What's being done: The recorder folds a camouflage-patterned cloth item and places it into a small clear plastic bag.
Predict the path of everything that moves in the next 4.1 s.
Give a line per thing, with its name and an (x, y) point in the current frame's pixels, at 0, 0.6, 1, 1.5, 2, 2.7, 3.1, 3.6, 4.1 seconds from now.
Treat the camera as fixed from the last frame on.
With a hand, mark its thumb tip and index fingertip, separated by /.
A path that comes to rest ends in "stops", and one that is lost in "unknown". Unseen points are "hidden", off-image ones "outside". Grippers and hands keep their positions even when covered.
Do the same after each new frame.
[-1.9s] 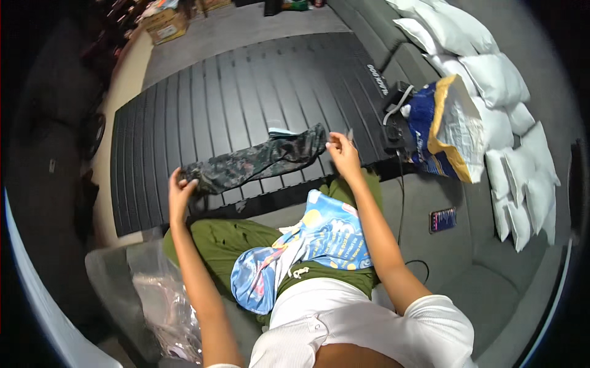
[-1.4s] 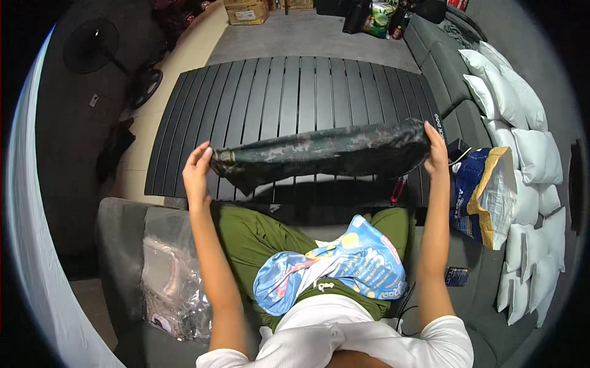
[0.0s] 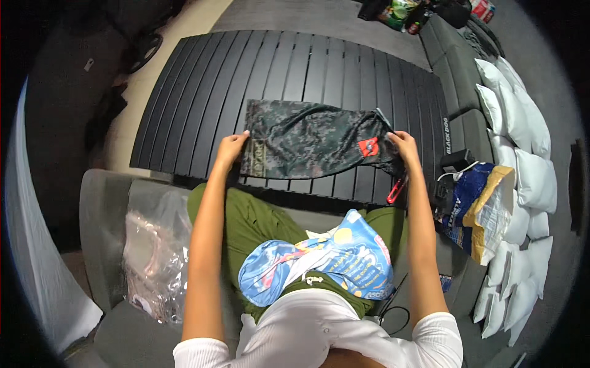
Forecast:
camouflage cloth with red emblem: (318, 138) (319, 145) (335, 141) (319, 153) (329, 151) (322, 144) (318, 153) (332, 142) (351, 134)
left hand: (247, 130)/(245, 144) (250, 137)/(245, 146) (235, 115)/(237, 123) (247, 145)/(235, 160) (236, 144)/(234, 157) (226, 106)/(232, 109) (244, 135)/(239, 134) (231, 124)/(232, 127) (211, 126)/(212, 128)
right hand: (389, 133)/(391, 134) (402, 109)/(401, 114) (435, 132)/(427, 135) (384, 154)/(396, 151) (419, 139)/(406, 142) (428, 115)/(420, 123) (401, 138)/(403, 134) (440, 134)/(444, 131) (476, 124)/(479, 118)

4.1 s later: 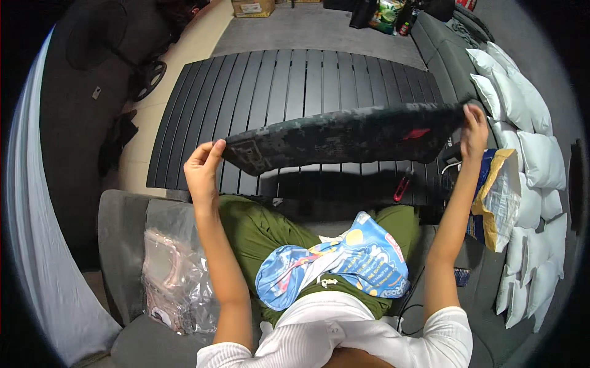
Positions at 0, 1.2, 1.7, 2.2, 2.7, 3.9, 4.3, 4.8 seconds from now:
camouflage cloth with red emblem: (346, 137) (324, 144) (316, 161) (320, 160) (318, 162) (327, 167) (339, 160) (351, 165)
left hand: (219, 142)/(220, 144) (262, 147)/(236, 137) (236, 185)/(227, 187) (247, 146)/(241, 151) (244, 153)/(239, 157) (251, 147)/(255, 154) (203, 155)/(203, 162) (196, 155)/(199, 159)
right hand: (467, 110)/(469, 103) (387, 169)/(393, 176) (395, 169)/(400, 169) (389, 150)/(393, 142) (392, 179)/(397, 165) (402, 156)/(404, 156) (452, 147)/(456, 144) (468, 150)/(473, 146)

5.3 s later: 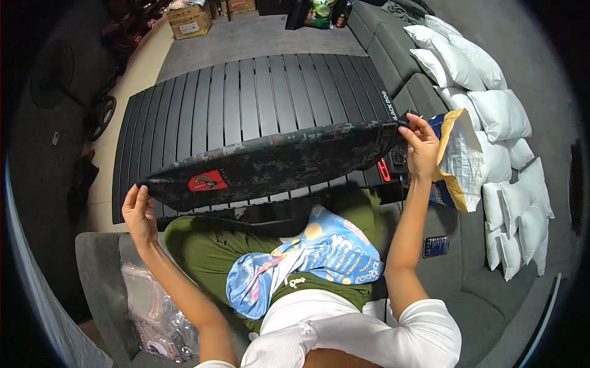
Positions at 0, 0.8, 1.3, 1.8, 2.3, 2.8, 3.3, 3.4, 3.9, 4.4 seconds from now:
camouflage cloth with red emblem: (277, 162) (265, 131) (269, 160) (270, 164) (270, 164) (267, 170) (271, 167) (270, 164) stops
left hand: (141, 188)/(138, 184) (168, 178)/(170, 173) (195, 196)/(193, 192) (199, 154)/(191, 154) (194, 151)/(189, 157) (191, 154)/(186, 158) (200, 151)/(197, 145) (198, 147)/(194, 147) (195, 143)/(190, 139) (218, 154)/(209, 141)
right hand: (403, 129)/(409, 115) (378, 132)/(376, 129) (356, 152)/(355, 149) (323, 120)/(328, 111) (330, 116)/(328, 113) (345, 110)/(342, 105) (333, 121)/(331, 113) (334, 119)/(335, 114) (334, 113)/(336, 102) (319, 130)/(323, 115)

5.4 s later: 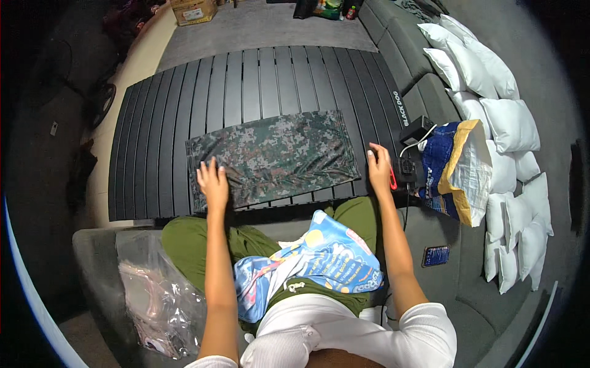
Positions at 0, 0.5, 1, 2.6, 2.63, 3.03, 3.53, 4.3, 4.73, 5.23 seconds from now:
camouflage cloth with red emblem: (275, 159) (273, 159) (274, 159) (272, 159) (273, 159) (272, 157) (272, 158) (267, 133) (276, 163) (273, 167)
left hand: (221, 170)/(212, 159) (204, 198)/(194, 185) (203, 198)/(193, 190) (224, 215)/(220, 184) (222, 214)/(217, 184) (199, 193)/(191, 184) (199, 192)/(192, 192) (141, 146)/(130, 126) (190, 177)/(189, 169) (199, 190)/(198, 175)
right hand: (371, 152)/(371, 144) (354, 163)/(364, 161) (357, 157)/(362, 156) (366, 177)/(361, 164) (365, 176)/(361, 164) (353, 166)/(359, 165) (356, 161)/(360, 159) (395, 108)/(398, 86) (362, 145)/(357, 140) (361, 154)/(357, 147)

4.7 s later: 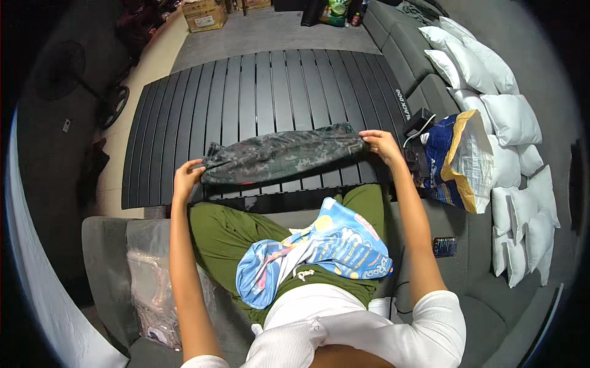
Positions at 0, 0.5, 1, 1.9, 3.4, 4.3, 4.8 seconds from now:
camouflage cloth with red emblem: (284, 155) (282, 157) (281, 154) (277, 129) (278, 162) (293, 179) (272, 138)
left hand: (202, 167)/(202, 161) (211, 179)/(211, 165) (193, 167)/(194, 161) (160, 144)/(159, 135) (170, 141)/(172, 142) (177, 153)/(179, 157) (179, 123)/(183, 127)
right hand: (365, 138)/(360, 134) (364, 146)/(360, 140) (376, 136)/(373, 131) (392, 112)/(391, 101) (396, 118)/(392, 117) (407, 121)/(404, 121) (370, 96)/(369, 96)

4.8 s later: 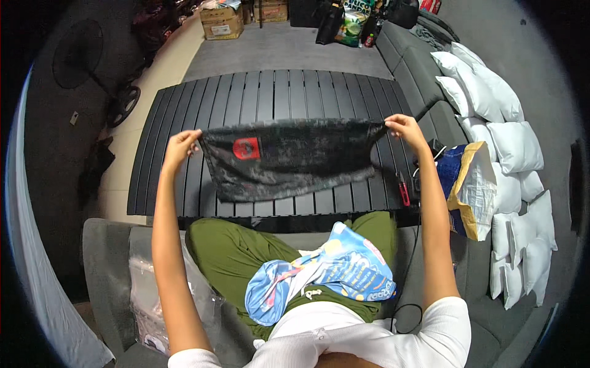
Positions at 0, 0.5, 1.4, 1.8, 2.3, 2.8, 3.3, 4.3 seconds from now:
camouflage cloth with red emblem: (290, 158) (295, 161) (284, 94) (300, 158) (299, 165) (304, 168) (298, 181) (289, 146)
left hand: (197, 134)/(200, 137) (195, 183)/(199, 183) (182, 87)/(187, 88) (216, 169)/(219, 170) (199, 150)/(201, 155) (161, 149)/(168, 155) (174, 172)/(182, 176) (214, 170)/(215, 175)
right hand: (387, 123)/(385, 123) (391, 170)/(387, 166) (396, 94)/(393, 94) (378, 168)/(376, 166) (404, 167)/(402, 167) (437, 159)/(436, 158) (416, 164)/(412, 161) (370, 161)/(371, 162)

